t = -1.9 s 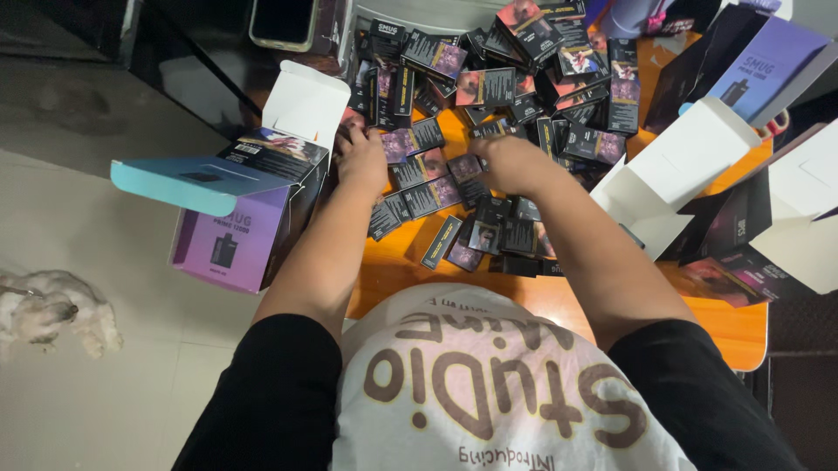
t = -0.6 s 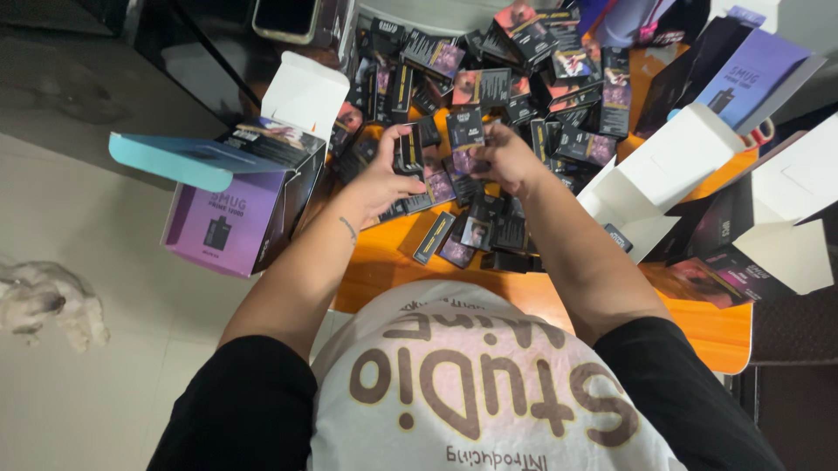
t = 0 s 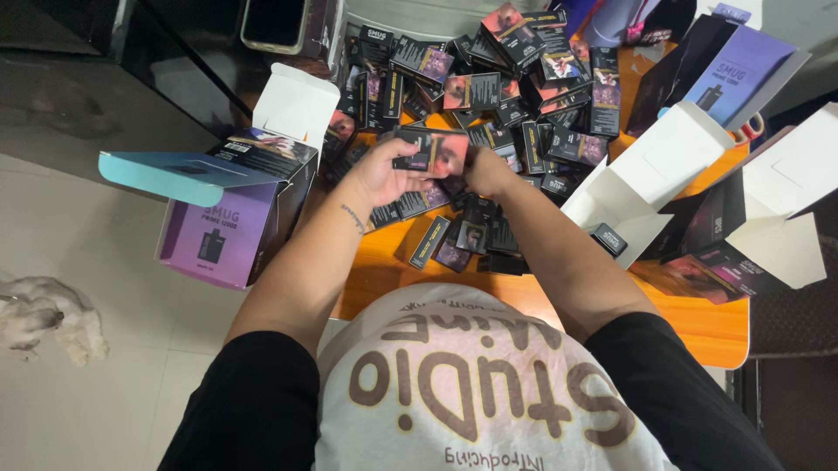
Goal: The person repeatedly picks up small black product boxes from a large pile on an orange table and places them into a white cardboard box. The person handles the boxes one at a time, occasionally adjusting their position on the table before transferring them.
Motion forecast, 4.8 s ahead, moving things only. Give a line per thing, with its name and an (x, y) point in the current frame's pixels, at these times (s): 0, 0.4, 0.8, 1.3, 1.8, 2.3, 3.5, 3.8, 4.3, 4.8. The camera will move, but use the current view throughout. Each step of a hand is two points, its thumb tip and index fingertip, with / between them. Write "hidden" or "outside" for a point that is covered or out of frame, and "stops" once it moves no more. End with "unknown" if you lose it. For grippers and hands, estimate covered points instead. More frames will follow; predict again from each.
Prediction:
small black box with red picture: (432, 152) (428, 151) (436, 155) (419, 230) (403, 233) stops
small black box with orange eye picture: (372, 217) (372, 217) (372, 217) (376, 211) (395, 182) (411, 184) (425, 226) stops
small black box with dark picture: (350, 167) (350, 167) (350, 167) (350, 167) (350, 167) (350, 167) (367, 159) (413, 148) (435, 109) (425, 121)
left hand: (412, 144)/(437, 140) (414, 133)/(419, 135) (442, 159)/(434, 156) (369, 229)/(367, 197) (374, 182)/(394, 185) (386, 176)/(414, 180) (363, 166)/(357, 143) (388, 151)/(418, 126) (428, 119)/(400, 87) (404, 114)/(417, 93)
right hand: (450, 168)/(450, 165) (469, 137)/(468, 127) (445, 173)/(441, 151) (440, 225)/(417, 210) (434, 198)/(428, 168) (432, 170)/(416, 150) (424, 213)/(406, 190) (438, 150)/(442, 125) (454, 134)/(456, 115) (450, 138)/(456, 113)

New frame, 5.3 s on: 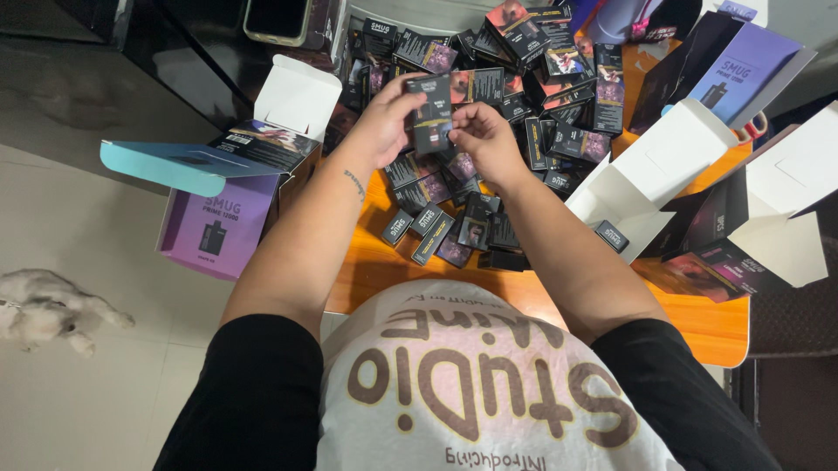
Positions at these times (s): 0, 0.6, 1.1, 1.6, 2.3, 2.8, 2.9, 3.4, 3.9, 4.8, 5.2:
small black box with dark picture: (431, 115) (620, 183) (625, 231) (609, 237) hidden hidden hidden hidden hidden hidden hidden
small black box with red picture: (517, 31) hidden hidden hidden hidden (514, 24) (511, 29) (464, 126) (371, 154) (362, 136) hidden
small black box with pink eye picture: hidden hidden hidden hidden hidden hidden hidden (508, 33) (503, 36) (526, 40) (513, 73)
left hand: (420, 98)/(428, 81) (574, 203)/(586, 179) (574, 262)/(589, 247) (575, 265)/(596, 244) (531, 222)/(560, 194) (453, 171)/(460, 135) (448, 144)/(443, 111) (452, 126)/(461, 116) (371, 170)/(358, 145) (363, 151)/(347, 124) (406, 148)/(361, 103)
right hand: (451, 134)/(453, 118) (624, 192)/(640, 162) (617, 238)/(623, 216) (612, 245)/(604, 230) (591, 140)/(594, 126) (509, 61)/(538, 17) (508, 69)/(527, 19) (495, 132)/(470, 107) (518, 77)/(527, 35) (536, 66)/(529, 54) (540, 88)/(508, 83)

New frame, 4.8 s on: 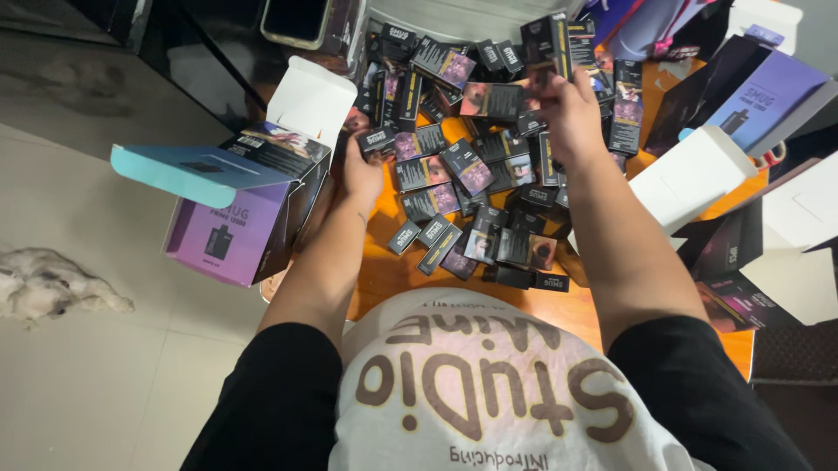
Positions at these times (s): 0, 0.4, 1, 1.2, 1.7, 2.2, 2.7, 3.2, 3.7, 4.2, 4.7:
small black box with pink eye picture: (547, 52) (533, 86) (495, 101) (495, 101) (486, 100) (489, 130) (452, 158) (388, 204) stops
small black box with blue-white picture: (577, 66) (577, 66) (577, 66) (577, 66) (577, 66) (577, 66) (577, 66) (577, 66) (577, 54) (530, 95) (505, 109)
left hand: (377, 155)/(363, 127) (421, 155)/(378, 110) (439, 144)/(435, 114) (385, 180)/(389, 154) (374, 193)/(372, 159) (472, 151)/(479, 136) (437, 155)/(447, 134) (405, 136)/(410, 110) (411, 136)/(413, 110) (479, 114)/(466, 85) (473, 116)/(467, 80)
right hand: (557, 79)/(550, 66) (560, 102)/(526, 95) (497, 140)/(487, 129) (529, 109)/(532, 86) (500, 116)/(500, 84) (502, 88)/(493, 103) (463, 149)/(453, 131) (402, 215)/(386, 190) (547, 97)/(574, 54) (549, 60)/(534, 69) (532, 91)/(519, 83)

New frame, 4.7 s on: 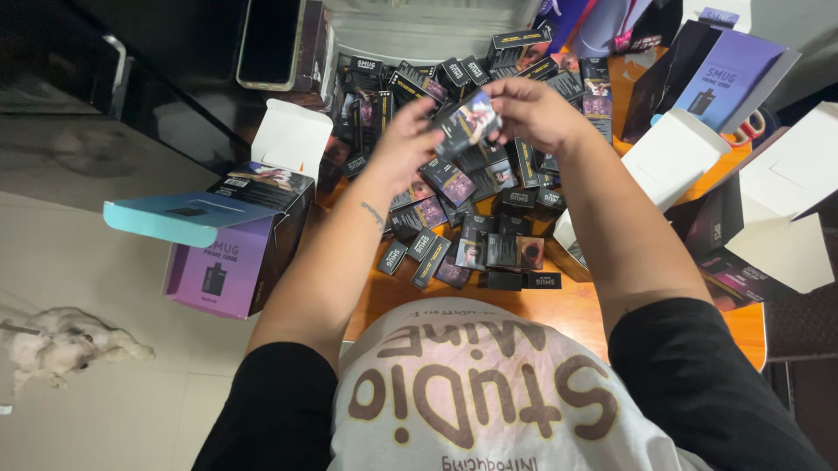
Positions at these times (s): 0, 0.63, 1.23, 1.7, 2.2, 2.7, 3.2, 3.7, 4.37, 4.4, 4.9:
small black box with blue-white picture: (467, 124) (440, 144) (330, 233) (337, 215) stops
small black box with orange eye picture: (477, 115) (477, 115) (477, 115) (477, 115) (477, 115) (477, 115) (477, 115) (481, 115) (454, 126) (455, 127) (417, 157)
left hand: (442, 134)/(434, 101) (434, 103)/(438, 100) (348, 226)/(333, 200) (328, 227)/(318, 212) (351, 211)/(340, 199) (360, 196)/(348, 182) (366, 192)/(353, 170) (379, 186)/(367, 155) (436, 119)/(445, 108) (437, 118)/(446, 107) (409, 159)/(403, 138)
right hand: (494, 104)/(481, 98) (455, 147)/(444, 144) (424, 168)/(414, 155) (440, 173)/(433, 162) (460, 172)/(455, 156) (454, 183)/(446, 160) (464, 182)/(454, 159) (484, 119)/(470, 91) (479, 122)/(440, 119) (479, 122)/(441, 119) (463, 148)/(447, 124)

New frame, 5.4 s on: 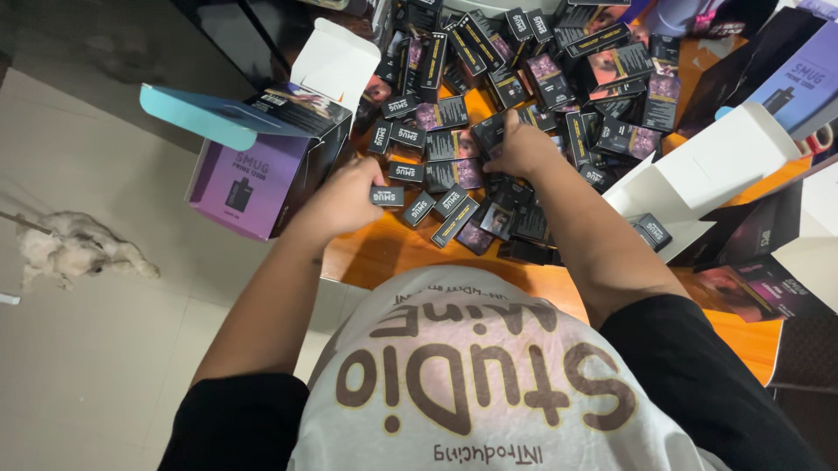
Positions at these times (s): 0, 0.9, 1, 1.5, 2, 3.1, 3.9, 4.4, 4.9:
small black box with purple picture: (492, 136) (494, 151) (494, 152) (495, 161) (496, 157) (501, 132) (498, 140) hidden hidden
left hand: (377, 205)/(374, 185) (402, 136)/(384, 105) (387, 147)/(359, 125) (369, 180)/(359, 165) (386, 168)/(372, 161) (488, 145)/(492, 115) (468, 123)/(471, 91) (448, 121)/(450, 98) (447, 116)/(447, 94)
right hand: (488, 171)/(514, 121) (423, 177)/(426, 110) (428, 169)/(436, 106) (520, 104)/(524, 82) (507, 168)/(490, 141) (528, 100)/(491, 129) (515, 143)/(516, 111) (508, 172)/(501, 149) (459, 170)/(450, 154)

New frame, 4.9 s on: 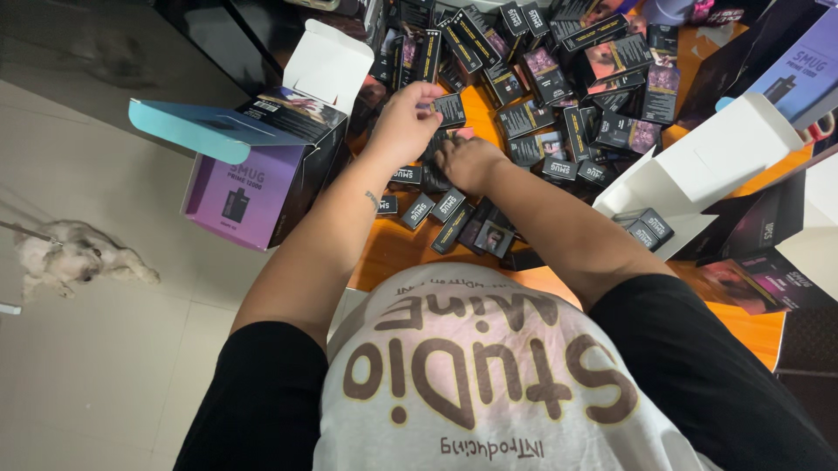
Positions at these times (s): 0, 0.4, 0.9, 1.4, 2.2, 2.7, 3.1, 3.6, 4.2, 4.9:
small black box with purple picture: (445, 175) (449, 174) (467, 107) (469, 111) hidden hidden hidden hidden hidden hidden
small black box with pink eye picture: (447, 144) (447, 144) (447, 144) (447, 144) (447, 144) (446, 136) (446, 130) (471, 115) (467, 148) hidden
left hand: (441, 117)/(440, 93) (445, 119)/(444, 96) (447, 110)/(455, 97) (452, 104)/(459, 94) (442, 102)/(440, 81) (437, 102)/(435, 83) (423, 103)/(429, 77) (458, 127)/(464, 111) (432, 89)/(432, 65) (424, 85)/(423, 60)
right hand: (455, 169)/(446, 153) (463, 172)/(449, 148) (494, 95)/(465, 102) (507, 87)/(477, 97) (485, 126)/(497, 95) (443, 147)/(441, 138) (468, 155)/(449, 112) (503, 101)/(478, 75) (483, 152)/(470, 133) (448, 120)/(446, 100)

